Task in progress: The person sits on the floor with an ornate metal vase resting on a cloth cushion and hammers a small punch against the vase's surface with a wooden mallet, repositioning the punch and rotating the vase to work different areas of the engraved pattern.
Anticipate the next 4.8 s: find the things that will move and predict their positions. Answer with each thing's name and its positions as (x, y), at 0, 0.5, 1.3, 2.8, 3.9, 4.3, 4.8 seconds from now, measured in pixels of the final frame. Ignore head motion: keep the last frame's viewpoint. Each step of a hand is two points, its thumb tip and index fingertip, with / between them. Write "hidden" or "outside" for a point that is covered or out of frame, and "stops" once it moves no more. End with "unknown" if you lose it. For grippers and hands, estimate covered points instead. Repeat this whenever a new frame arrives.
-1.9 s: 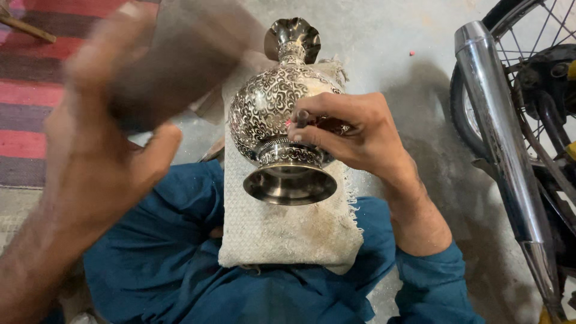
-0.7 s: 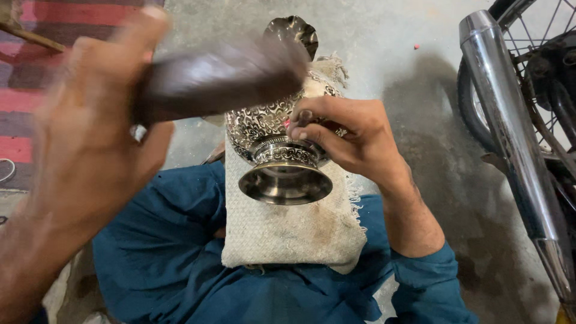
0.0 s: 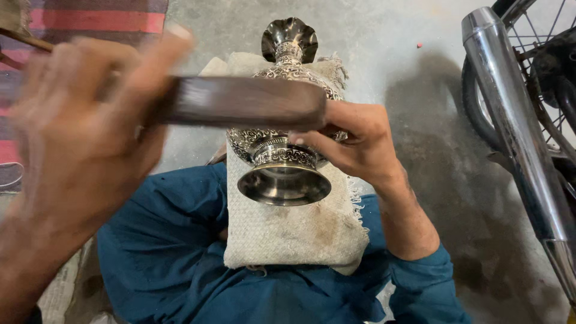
ornate engraved metal vase: (284, 126) (284, 126) (284, 126) (286, 112) (274, 116) stops
dark wooden mallet: (189, 101) (199, 104) (171, 105) (153, 258) (195, 214) (162, 164) (143, 134)
small metal punch with red tip: hidden hidden (332, 112) (352, 195) (262, 113) stops
left hand: (166, 100)/(190, 53) (169, 104)/(193, 57) (152, 113)/(176, 63) (242, 180)/(248, 153) (199, 237)/(200, 217) (189, 195)/(170, 164) (170, 160)/(149, 112)
right hand: (301, 133)/(297, 117) (302, 134)/(300, 120) (336, 114)/(339, 99) (352, 199)/(355, 189) (265, 130)/(252, 107) (265, 126)/(252, 102) (267, 127)/(255, 109)

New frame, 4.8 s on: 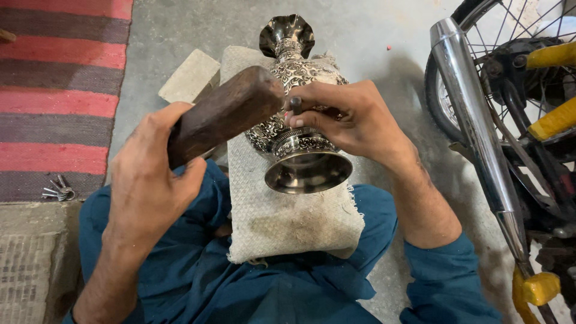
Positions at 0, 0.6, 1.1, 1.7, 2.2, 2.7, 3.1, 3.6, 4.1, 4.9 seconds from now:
dark wooden mallet: (203, 126) (200, 112) (178, 103) (197, 114) (204, 110) (202, 105) (212, 111) (219, 102) (228, 101) (164, 137)
small metal punch with red tip: (293, 105) (290, 110) (293, 106) (295, 106) (296, 108) (295, 109) (297, 109) hidden hidden (401, 86)
left hand: (196, 153)/(185, 104) (193, 137)/(190, 74) (187, 132)/(193, 76) (179, 127)/(188, 71) (193, 118)/(187, 65) (179, 111)/(181, 59) (182, 114)/(199, 67) (181, 102)/(203, 58) (180, 106)/(207, 55) (169, 165)/(148, 119)
right hand: (295, 120)/(286, 102) (295, 125)/(288, 110) (295, 121)/(286, 101) (298, 122)/(290, 98) (296, 127)/(292, 103) (300, 124)/(291, 101) (300, 123)/(294, 99) (299, 123)/(296, 102) (301, 122)/(297, 101) (389, 86)/(390, 82)

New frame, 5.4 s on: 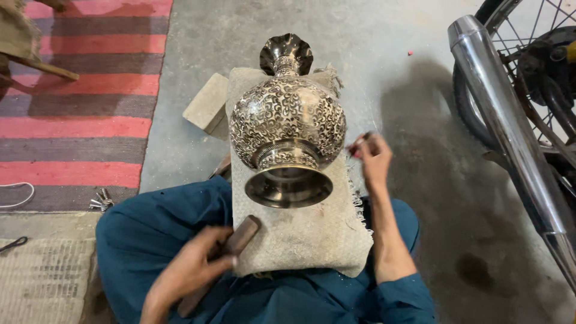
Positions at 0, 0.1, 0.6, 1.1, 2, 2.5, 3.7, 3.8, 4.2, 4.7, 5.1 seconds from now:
ornate engraved metal vase: (287, 121) (287, 121) (287, 122) (286, 124) (277, 130) stops
dark wooden mallet: (220, 263) (223, 267) (234, 273) (234, 273) (214, 281) (160, 228) (202, 204) (202, 203) (184, 201) (170, 191) (170, 188)
small metal punch with red tip: (362, 144) (354, 153) hidden hidden hidden (300, 114) (223, 147) stops
left hand: (235, 257)/(232, 225) (238, 231)/(230, 198) (256, 181)/(270, 150) (249, 150)/(237, 115) (232, 264)/(230, 226) (196, 229)/(171, 210) (230, 217)/(209, 192) (231, 218)/(210, 193) (220, 212)/(191, 188) (211, 202)/(161, 170) (200, 200)/(158, 165)
right hand: (358, 131)/(358, 130) (347, 140)/(345, 138) (323, 148)/(323, 131) (336, 141)/(329, 133) (350, 158)/(349, 146) (299, 114)/(293, 100) (235, 158)/(216, 146) (236, 157)/(217, 146) (234, 155)/(217, 144) (237, 154)/(217, 143) (235, 153)/(222, 145)

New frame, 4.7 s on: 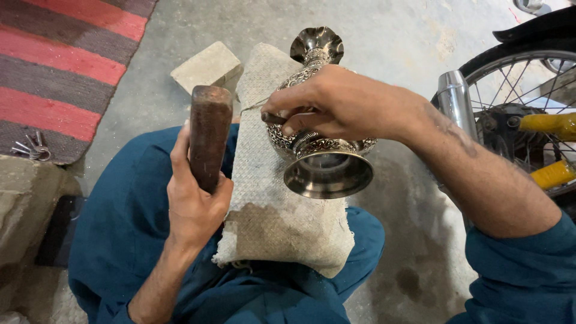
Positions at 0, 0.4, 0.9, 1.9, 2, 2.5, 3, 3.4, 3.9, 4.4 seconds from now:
dark wooden mallet: (207, 151) (214, 149) (200, 147) (221, 132) (222, 126) (231, 123) (222, 116) (239, 113) (227, 102) (257, 105)
small metal punch with red tip: (274, 118) (274, 118) (275, 117) (283, 109) (283, 109) (290, 110) (292, 109) (293, 106) (302, 106) (309, 108)
left hand: (223, 175)/(185, 126) (214, 171)/(190, 119) (215, 167)/(183, 113) (212, 159)/(195, 104) (211, 157)/(194, 102) (209, 148)/(189, 93) (213, 144)/(199, 86) (211, 139)/(201, 82) (213, 137)/(195, 73) (213, 136)/(216, 74)
right hand: (287, 131)/(265, 113) (285, 129)/(270, 117) (287, 130)/(274, 115) (295, 127)/(277, 108) (296, 126)/(277, 110) (299, 125)/(286, 109) (303, 123)/(289, 106) (306, 123)/(285, 103) (311, 121)/(298, 102) (315, 120)/(303, 103)

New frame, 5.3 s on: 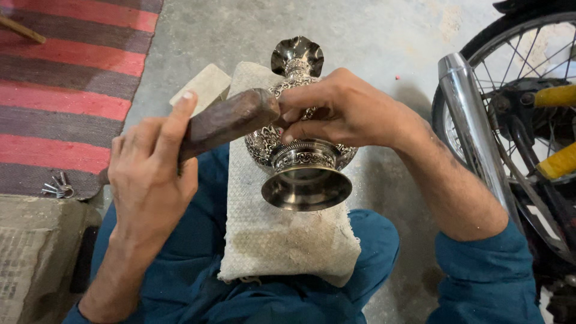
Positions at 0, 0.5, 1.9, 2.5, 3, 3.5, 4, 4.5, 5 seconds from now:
dark wooden mallet: (200, 132) (201, 130) (214, 126) (214, 111) (225, 122) (235, 117) (256, 106) (257, 115) (259, 112)
small metal punch with red tip: (282, 123) (282, 120) (297, 124) (303, 120) (309, 122) (312, 123) (317, 122) (318, 134) (322, 130)
left hand: (190, 154)/(175, 98) (191, 154)/(184, 95) (193, 141)/(199, 84) (199, 141)/(201, 76) (197, 135)/(218, 76) (204, 135)/(227, 72) (206, 131)/(234, 64) (209, 123)/(245, 69) (216, 126)/(249, 66)
right hand: (289, 134)/(274, 121) (292, 136)/(278, 120) (306, 133)/(288, 115) (312, 133)/(297, 111) (314, 133)/(305, 118) (318, 135)/(309, 119) (320, 136)/(310, 121) (324, 139)/(315, 123) (324, 141)/(316, 124)

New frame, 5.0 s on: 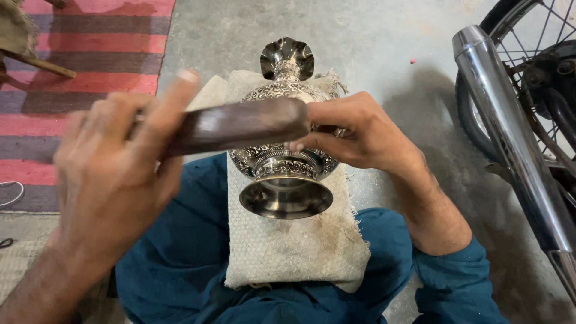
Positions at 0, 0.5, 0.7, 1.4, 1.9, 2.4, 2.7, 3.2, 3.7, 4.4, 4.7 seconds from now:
ornate engraved metal vase: (284, 140) (284, 140) (284, 140) (284, 140) (284, 140) (284, 140) (284, 140) (286, 131) (280, 137) (264, 135) (264, 135)
dark wooden mallet: (184, 131) (192, 119) (189, 126) (205, 122) (196, 126) (191, 119) (171, 175) (174, 227) (177, 289) (200, 240) (156, 207)
small metal punch with red tip: (294, 135) (299, 131) (299, 133) (305, 133) (302, 141) (317, 134) (388, 141) (320, 213) (343, 200) (301, 123) (241, 131)
left hand: (178, 144)/(188, 83) (180, 141)/(188, 77) (179, 139)/(193, 74) (181, 138)/(205, 75) (188, 131)/(219, 75) (178, 129)/(212, 73) (178, 208)/(163, 169) (246, 205)/(247, 166) (259, 205)/(253, 174) (216, 253)/(206, 233) (209, 224)/(187, 204)
right hand: (300, 146)/(288, 129) (302, 145)/(293, 132) (303, 145)/(296, 132) (306, 147)/(303, 137) (310, 148)/(301, 129) (321, 140)/(316, 127) (386, 144)/(388, 139) (302, 201)/(303, 201) (324, 189)/(333, 191) (301, 136)/(296, 116) (250, 150)/(232, 120)

